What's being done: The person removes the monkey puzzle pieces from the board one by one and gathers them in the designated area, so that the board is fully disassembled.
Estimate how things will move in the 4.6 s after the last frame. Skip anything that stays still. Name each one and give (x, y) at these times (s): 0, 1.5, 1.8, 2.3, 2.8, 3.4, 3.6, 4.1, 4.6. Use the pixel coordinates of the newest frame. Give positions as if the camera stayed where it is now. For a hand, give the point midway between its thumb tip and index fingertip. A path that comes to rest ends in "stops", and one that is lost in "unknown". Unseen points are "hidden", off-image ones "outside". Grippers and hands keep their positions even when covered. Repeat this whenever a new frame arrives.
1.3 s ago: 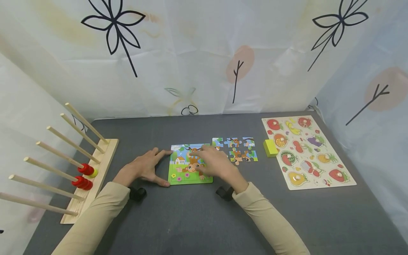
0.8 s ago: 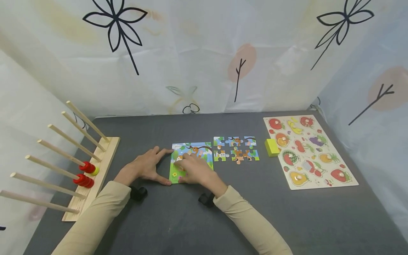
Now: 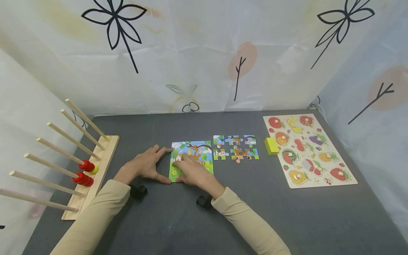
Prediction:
green corner jigsaw piece with flowers: (174, 176) (174, 176) (174, 176) (195, 168) (220, 169) (219, 171) (219, 171) (222, 169) (222, 169)
right hand: (172, 174) (172, 177) (172, 177) (194, 169) (216, 170) (217, 171) (217, 172) (209, 171) (195, 171)

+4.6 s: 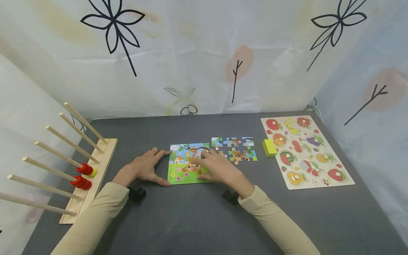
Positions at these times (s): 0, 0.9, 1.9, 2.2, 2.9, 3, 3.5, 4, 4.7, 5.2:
green edge jigsaw piece with monkey chin: (189, 178) (188, 178) (189, 177) (189, 177) (193, 175) (200, 174) (234, 171) (236, 172) stops
right hand: (194, 173) (184, 179) (185, 180) (186, 181) (190, 177) (196, 176) (231, 172) (234, 172) (233, 172) (217, 171)

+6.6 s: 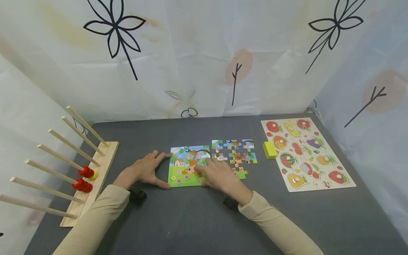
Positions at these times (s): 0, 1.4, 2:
green corner jigsaw piece with grass: (204, 179) (209, 172) (241, 168)
right hand: (197, 181) (209, 176) (239, 170)

